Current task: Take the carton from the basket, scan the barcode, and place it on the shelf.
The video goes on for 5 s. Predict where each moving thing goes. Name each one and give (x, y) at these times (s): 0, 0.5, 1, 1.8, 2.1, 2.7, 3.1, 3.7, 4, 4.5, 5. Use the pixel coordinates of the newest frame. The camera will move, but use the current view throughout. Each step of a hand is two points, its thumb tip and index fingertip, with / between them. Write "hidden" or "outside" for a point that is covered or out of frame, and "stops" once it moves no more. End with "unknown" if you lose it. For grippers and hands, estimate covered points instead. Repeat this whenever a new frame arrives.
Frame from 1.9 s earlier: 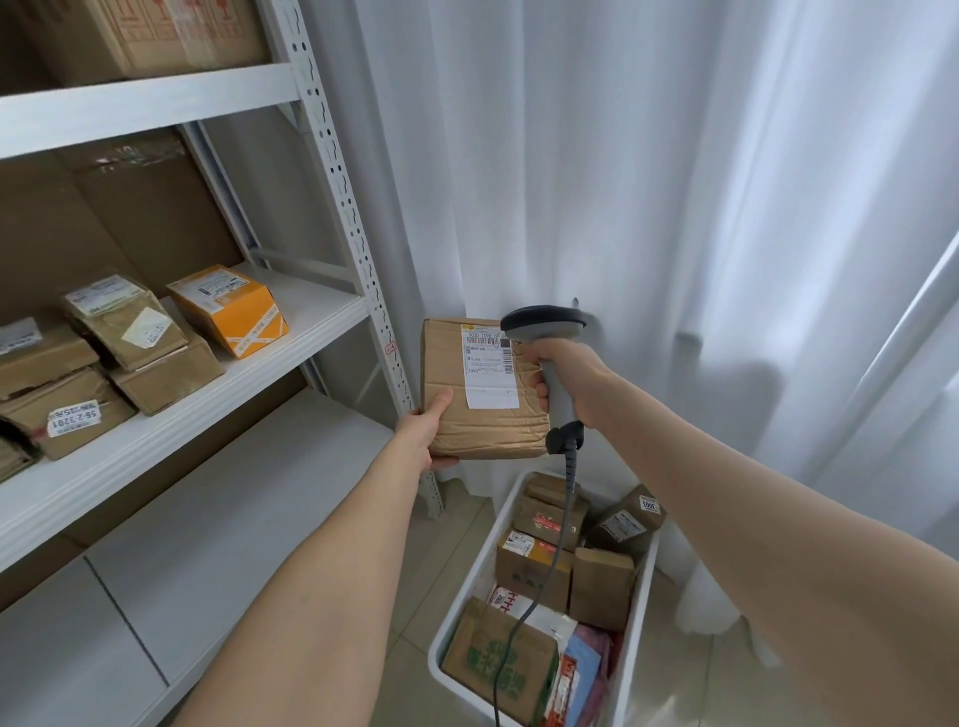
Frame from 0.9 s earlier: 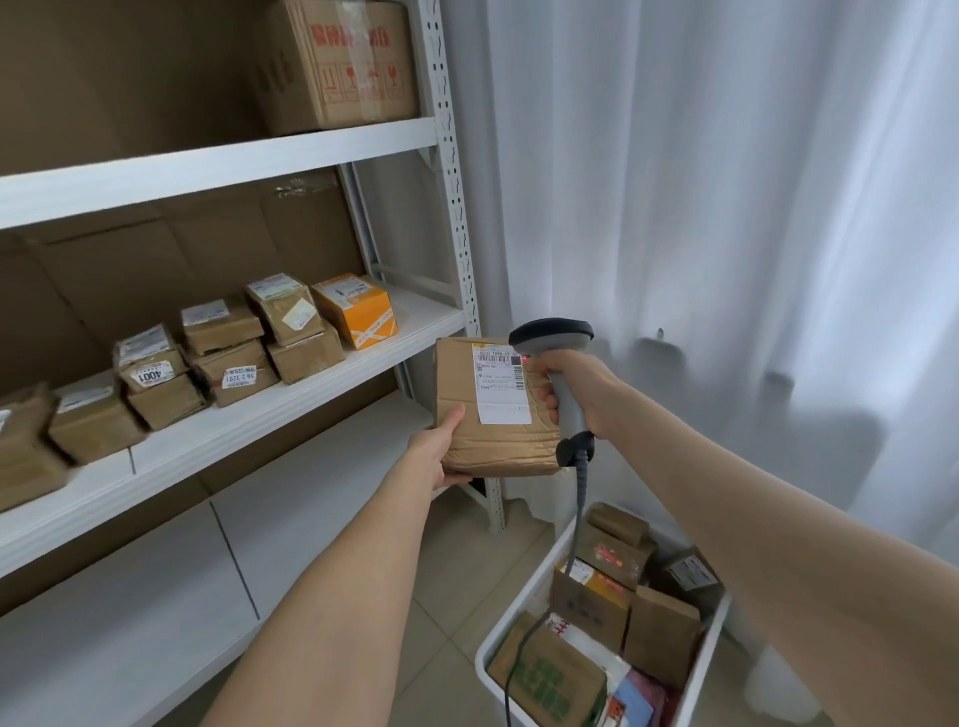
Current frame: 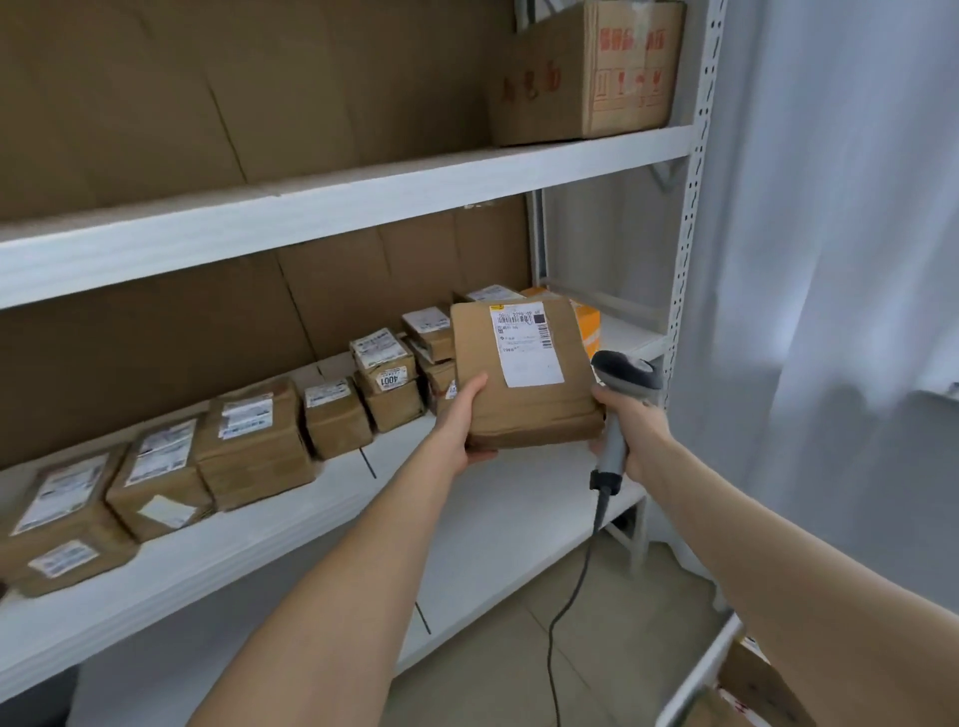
gray corded barcode scanner: (619, 412) (454, 372) (331, 390) (345, 388) (366, 385) (634, 480) (911, 657) outside outside outside outside
wide creased carton with white label: (524, 372) (358, 347) (237, 377) (248, 384) (266, 389) stops
left hand: (491, 373)/(486, 397) (316, 340)/(313, 371) (201, 370)/(193, 392) (216, 371)/(208, 392) (253, 335)/(229, 317) (555, 401)/(542, 382) (773, 534)/(760, 504) (915, 652)/(905, 622) outside/(911, 684) outside/(884, 690) (894, 699)/(920, 700)
right hand: (587, 393)/(597, 400) (421, 358)/(447, 366) (298, 380)/(326, 384) (311, 372)/(347, 382) (338, 366)/(364, 382) (608, 458)/(621, 457) (890, 606)/(883, 616) outside outside outside outside

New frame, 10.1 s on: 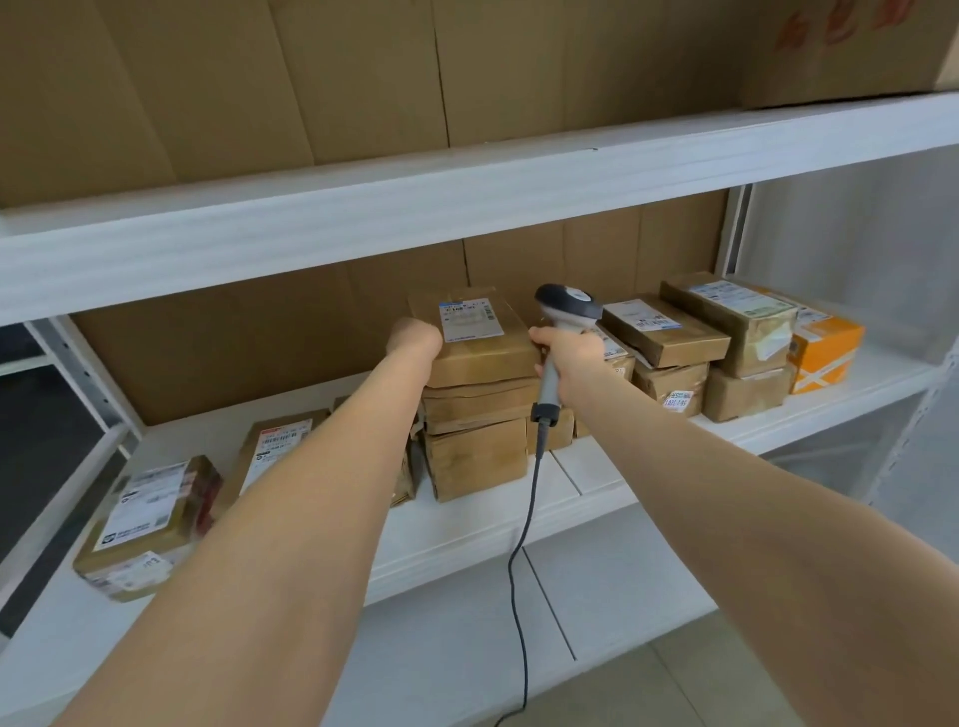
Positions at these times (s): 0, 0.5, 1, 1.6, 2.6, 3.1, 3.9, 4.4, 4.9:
gray corded barcode scanner: (559, 342) (611, 340) outside outside outside outside outside outside outside
flat carton with blue-and-white label: (474, 336) (494, 342) stops
left hand: (417, 338)/(426, 341) (498, 302)/(474, 271) (857, 383)/(825, 351) outside outside outside outside outside outside
right hand: (530, 333)/(552, 337) (581, 324)/(600, 331) outside outside outside outside outside outside outside

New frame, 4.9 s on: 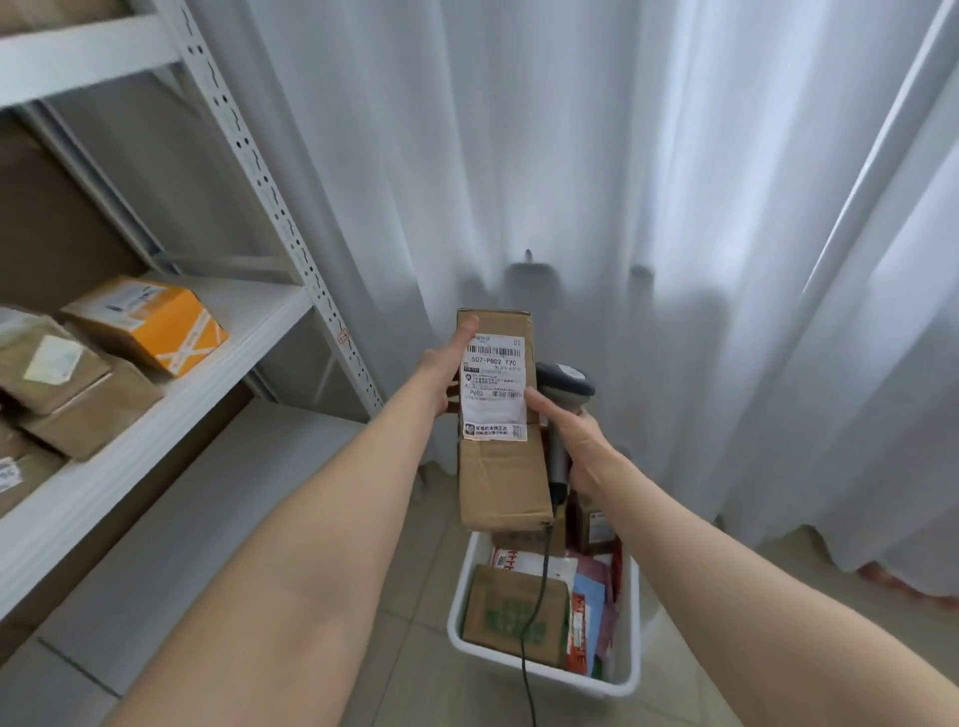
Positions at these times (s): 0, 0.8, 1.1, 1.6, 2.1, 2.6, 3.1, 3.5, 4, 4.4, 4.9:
gray corded barcode scanner: (560, 420) (498, 480) (403, 510) (316, 530) (262, 533) (236, 524) (193, 480) (218, 421) (299, 319) (220, 256) (172, 261)
long narrow carton with 3003 sticker: (501, 418) (405, 476) (345, 500) (289, 513) (261, 512) (245, 507) (223, 478) (231, 443) (214, 312) (128, 250) (99, 270)
left hand: (483, 320)/(483, 356) (396, 499)/(363, 460) (327, 521)/(304, 487) (263, 534)/(252, 501) (229, 536)/(223, 507) (209, 530)/(205, 501) (184, 494)/(184, 471) (197, 454)/(196, 439) (176, 302)/(185, 314) (116, 234)/(126, 256) (84, 255)/(90, 271)
right hand: (521, 394)/(536, 398) (465, 473)/(471, 466) (367, 507)/(370, 507) (283, 529)/(280, 531) (227, 531)/(222, 536) (195, 524)/(197, 525) (159, 479)/(156, 487) (182, 419)/(186, 423) (258, 314)/(282, 320) (174, 247)/(214, 250) (132, 255)/(165, 257)

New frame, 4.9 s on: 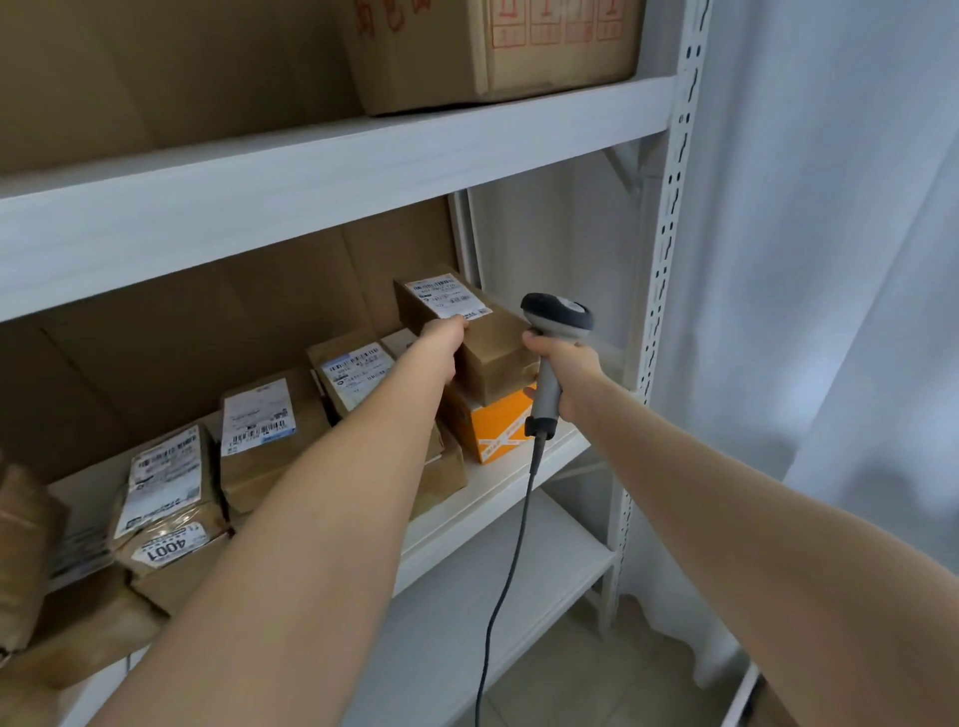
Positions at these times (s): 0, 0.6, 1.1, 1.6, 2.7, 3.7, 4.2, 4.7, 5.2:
gray corded barcode scanner: (551, 355) (579, 366) (750, 465) outside outside outside outside outside hidden
long narrow carton with 3003 sticker: (466, 330) (482, 348) stops
left hand: (470, 319)/(461, 331) (446, 303)/(416, 295) (623, 352)/(614, 333) (900, 558)/(862, 520) outside outside outside/(956, 674) outside outside
right hand: (519, 339)/(544, 346) (550, 347)/(570, 356) (718, 439)/(724, 439) outside outside outside outside outside unknown

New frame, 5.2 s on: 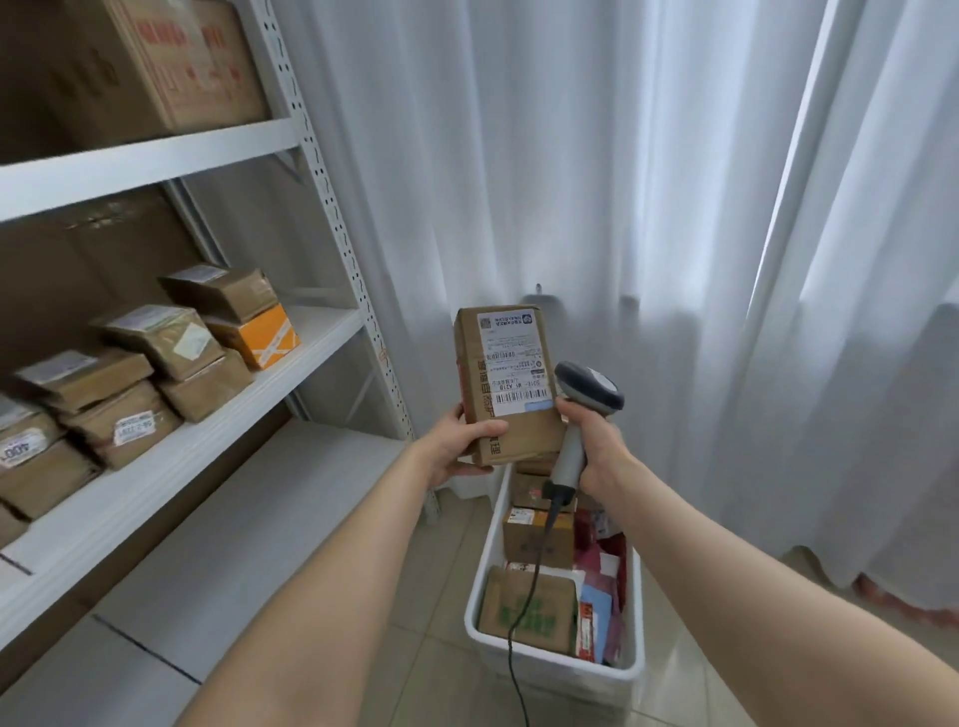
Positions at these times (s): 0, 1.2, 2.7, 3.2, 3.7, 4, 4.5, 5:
gray corded barcode scanner: (577, 423) (428, 475) (176, 291) (174, 271) (179, 278) (183, 278) (202, 278) (301, 303)
small printed carton with white label: (508, 384) (361, 461) (26, 278) (70, 264) (74, 276) (71, 278) (51, 283) (51, 283)
left hand: (508, 430)/(489, 412) (373, 487)/(362, 480) (94, 295)/(96, 311) (106, 274)/(102, 299) (114, 285)/(107, 305) (113, 286)/(101, 307) (95, 253)/(73, 241) (254, 287)/(254, 276)
right hand: (548, 403)/(554, 406) (400, 475)/(400, 477) (138, 287)/(168, 286) (140, 262)/(170, 267) (146, 273)/(175, 275) (152, 272)/(179, 274) (170, 269)/(200, 271) (283, 294)/(282, 293)

